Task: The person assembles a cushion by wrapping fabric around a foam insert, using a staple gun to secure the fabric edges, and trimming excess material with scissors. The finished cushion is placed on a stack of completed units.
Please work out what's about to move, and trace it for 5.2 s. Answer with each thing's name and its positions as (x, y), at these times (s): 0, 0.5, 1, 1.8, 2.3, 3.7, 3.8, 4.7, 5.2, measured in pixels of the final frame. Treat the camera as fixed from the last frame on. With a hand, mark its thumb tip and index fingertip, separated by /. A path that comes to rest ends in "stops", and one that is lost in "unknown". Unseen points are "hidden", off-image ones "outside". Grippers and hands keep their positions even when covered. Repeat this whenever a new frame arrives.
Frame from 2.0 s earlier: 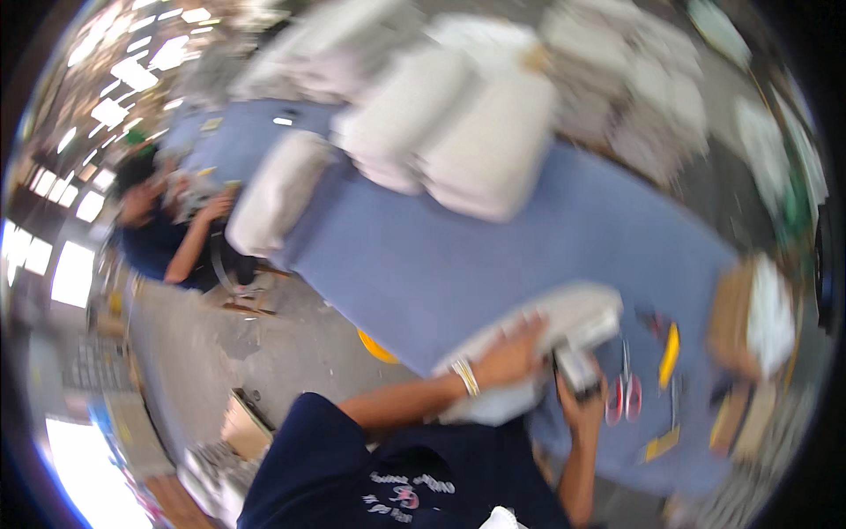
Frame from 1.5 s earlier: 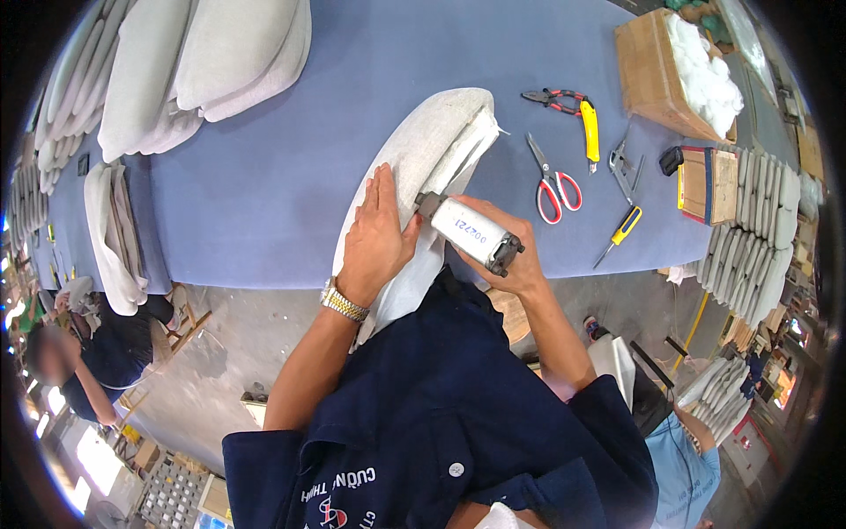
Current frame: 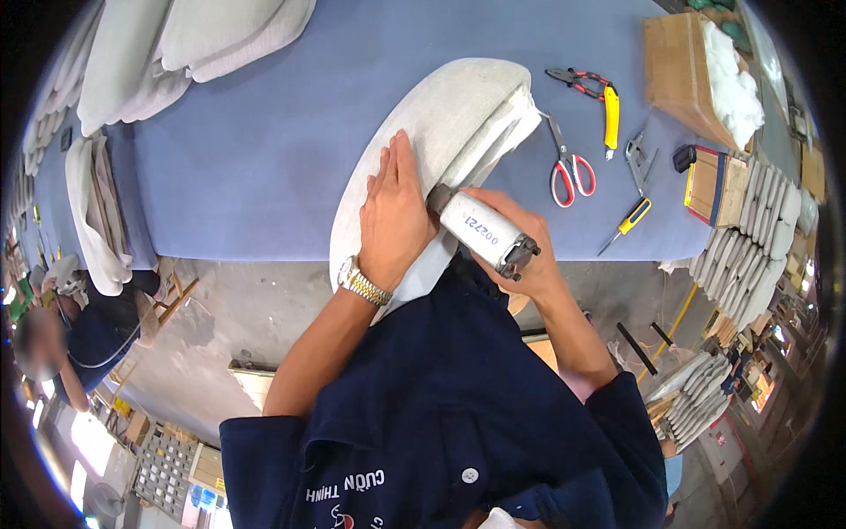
light gray fabric-covered cushion: (430, 165) (430, 164) (426, 177) (424, 166) (420, 162) (411, 169) (407, 166) (398, 177) (407, 171)
silver pneumatic staple gun: (482, 230) (478, 232) (476, 220) (471, 232) (469, 230) (474, 215) (473, 209) (478, 191) (454, 219)
left hand: (425, 199)/(391, 132) (428, 196)/(393, 123) (421, 186)/(409, 117) (413, 216)/(382, 154) (412, 219)/(384, 153) (419, 200)/(402, 135) (416, 196)/(396, 137) (404, 178)/(416, 113) (387, 185)/(396, 142)
right hand: (470, 242)/(467, 192) (468, 246)/(463, 195) (463, 239)/(462, 189) (459, 244)/(459, 196) (458, 253)/(453, 193) (459, 233)/(458, 198) (455, 230)/(456, 196) (455, 207)/(472, 191) (428, 232)/(437, 201)

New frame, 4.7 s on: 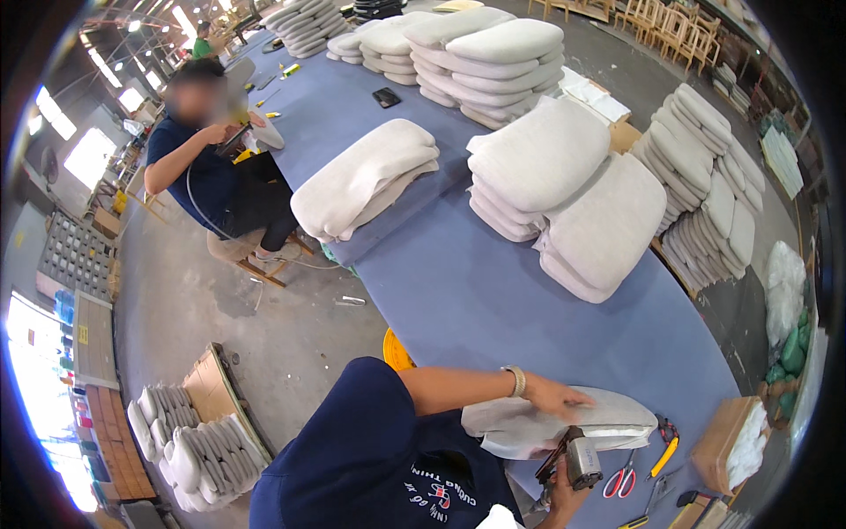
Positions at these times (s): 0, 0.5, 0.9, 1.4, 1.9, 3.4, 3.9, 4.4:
light gray fabric-covered cushion: (555, 422) (566, 423) (572, 418) (569, 422) (570, 419) (557, 414) (566, 417) (568, 420)
silver pneumatic staple gun: (579, 459) (574, 463) (559, 459) (551, 464) (547, 466) (550, 464) (548, 464) (534, 469)
left hand: (564, 425)/(590, 398) (557, 422)/(568, 404) (534, 433)/(558, 392) (529, 434)/(557, 395) (528, 433)/(560, 393) (543, 410)/(562, 387) (532, 434)/(552, 400) (514, 434)/(548, 396)
right hand: (562, 459)/(573, 457) (556, 460)/(571, 449) (545, 462)/(572, 442) (535, 468)/(565, 444) (532, 470)/(561, 446) (533, 465)/(557, 444) (532, 465)/(558, 443) (521, 469)/(549, 447)

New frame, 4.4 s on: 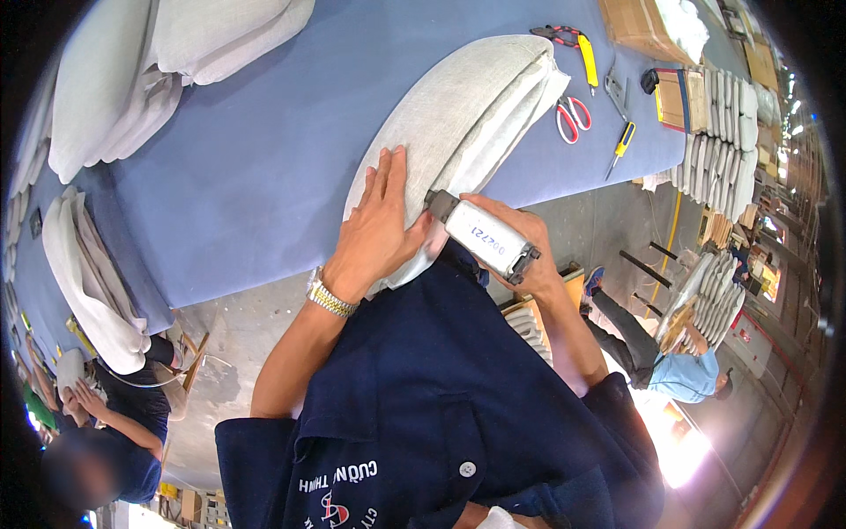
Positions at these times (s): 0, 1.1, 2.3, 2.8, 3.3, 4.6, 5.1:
silver pneumatic staple gun: (482, 235) (474, 244) (465, 260) (459, 259) (456, 266) (441, 271) (435, 274)
left hand: (419, 220)/(395, 149) (426, 228)/(396, 148) (411, 241)/(378, 171) (406, 242)/(376, 171) (407, 243)/(380, 172) (392, 253)/(364, 187) (389, 255)/(364, 191)
right hand: (471, 248)/(466, 199) (464, 259)/(459, 209) (454, 272)/(451, 221) (450, 271)/(444, 219) (448, 279)/(442, 227) (430, 285)/(428, 233) (427, 289)/(421, 238)

